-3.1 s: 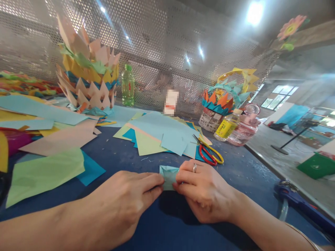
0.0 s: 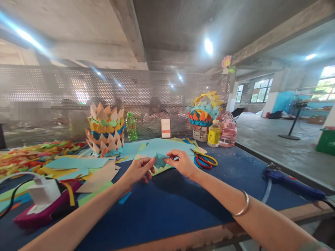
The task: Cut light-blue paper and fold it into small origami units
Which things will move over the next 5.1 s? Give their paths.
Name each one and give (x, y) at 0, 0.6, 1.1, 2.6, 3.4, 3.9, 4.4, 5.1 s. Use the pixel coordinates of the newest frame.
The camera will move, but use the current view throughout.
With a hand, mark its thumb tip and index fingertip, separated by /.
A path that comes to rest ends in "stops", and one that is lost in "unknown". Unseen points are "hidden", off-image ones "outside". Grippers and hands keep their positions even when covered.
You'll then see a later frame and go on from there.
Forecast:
left hand: (158, 159)/(156, 168) (155, 160)/(157, 163) (158, 164)/(159, 158) (159, 166)/(160, 164) (159, 165)/(159, 166) (160, 166)/(161, 166) (160, 167)/(160, 169) (159, 166)/(154, 172)
right hand: (164, 161)/(164, 159) (162, 163)/(164, 158) (160, 166)/(161, 164) (163, 161)/(162, 168) (159, 171)/(161, 166) (162, 166)/(161, 169) (163, 167)/(163, 170) (165, 165)/(166, 169)

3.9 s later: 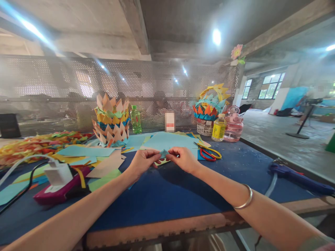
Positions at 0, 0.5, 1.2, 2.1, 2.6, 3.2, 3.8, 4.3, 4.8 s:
left hand: (164, 155)/(165, 156) (164, 157)/(164, 159) (163, 155)/(158, 162) (163, 156)/(162, 155) (162, 158)/(162, 155) (162, 159)/(161, 158) (158, 154)/(157, 161) (160, 152)/(159, 158) (163, 156)/(162, 157)

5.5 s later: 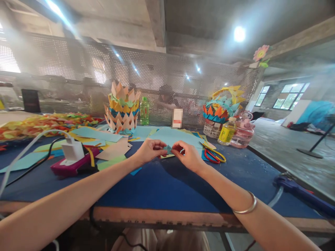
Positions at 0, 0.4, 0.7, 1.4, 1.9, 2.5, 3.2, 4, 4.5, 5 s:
small light-blue origami unit: (169, 149) (169, 149) (169, 150) (169, 148) (169, 154) (170, 168) stops
left hand: (168, 153)/(167, 148) (169, 151)/(163, 146) (168, 152)/(167, 147) (165, 152)/(164, 151) (169, 152)/(165, 156) (166, 165)/(170, 165) (166, 165)/(167, 168) (167, 164)/(169, 170) (168, 166)/(168, 171) (162, 169)/(166, 173)
right hand: (172, 151)/(172, 150) (173, 150)/(174, 149) (172, 152)/(173, 149) (173, 152)/(174, 150) (171, 155)/(173, 158) (174, 168)/(172, 167) (177, 166)/(174, 167) (176, 166)/(174, 169) (177, 165)/(174, 169) (180, 167)/(175, 173)

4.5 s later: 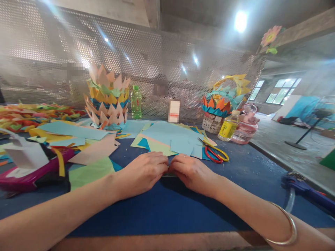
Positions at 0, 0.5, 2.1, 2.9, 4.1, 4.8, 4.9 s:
small light-blue origami unit: (169, 172) (169, 172) (169, 171) (168, 171) (163, 175) (196, 142) (194, 141)
left hand: (163, 171)/(164, 177) (157, 175)/(162, 180) unknown
right hand: (175, 170)/(171, 174) (178, 171)/(173, 178) (178, 171)/(173, 178) (179, 171)/(176, 178) (167, 174)/(173, 171) (199, 141)/(204, 146) (198, 142)/(201, 138)

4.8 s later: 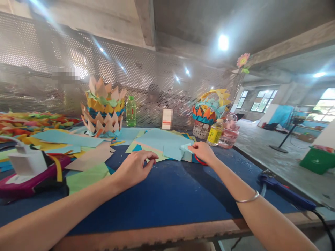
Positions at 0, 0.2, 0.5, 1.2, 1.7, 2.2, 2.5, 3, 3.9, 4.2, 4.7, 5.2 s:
light-blue paper square: (173, 152) (173, 152) (173, 153) (158, 158) stops
left hand: (154, 160)/(159, 160) (154, 160)/(159, 160) (152, 160)/(159, 160) (159, 157)/(158, 160) (159, 158)/(161, 161) (162, 160)/(164, 158) (160, 158)/(162, 158) (160, 156)/(161, 158) (161, 164)/(162, 159) (162, 163)/(160, 159) (160, 162)/(158, 158) (156, 163)/(155, 161)
right hand: (189, 147)/(193, 151) (188, 147)/(190, 143) (175, 156)/(180, 151) (173, 157)/(168, 147) (168, 157)/(172, 159) (169, 156)/(175, 158) (169, 154)/(171, 146) (167, 157)/(171, 166) (162, 165)/(162, 165) (164, 163)/(165, 166) (165, 161)/(172, 166) (166, 161)/(172, 166)

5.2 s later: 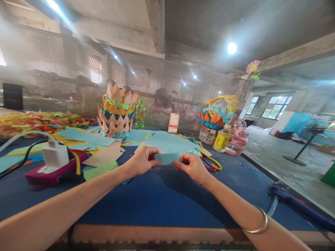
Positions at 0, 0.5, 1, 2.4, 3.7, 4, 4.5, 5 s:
light-blue paper square: (167, 158) (163, 166) (159, 161) (156, 156) (156, 159) stops
red and yellow scissors: (209, 162) (209, 162) (208, 162) (181, 166) stops
left hand: (163, 164)/(162, 162) (167, 168)/(167, 165) (166, 159)/(165, 161) (162, 154)/(166, 153) (163, 158)/(165, 158) stops
right hand: (173, 163)/(179, 169) (171, 168)/(174, 175) (209, 159)/(208, 156) (175, 168)/(177, 170) (174, 169)/(175, 169) (174, 170)/(175, 169) (174, 170)/(176, 169) (173, 172)/(178, 172)

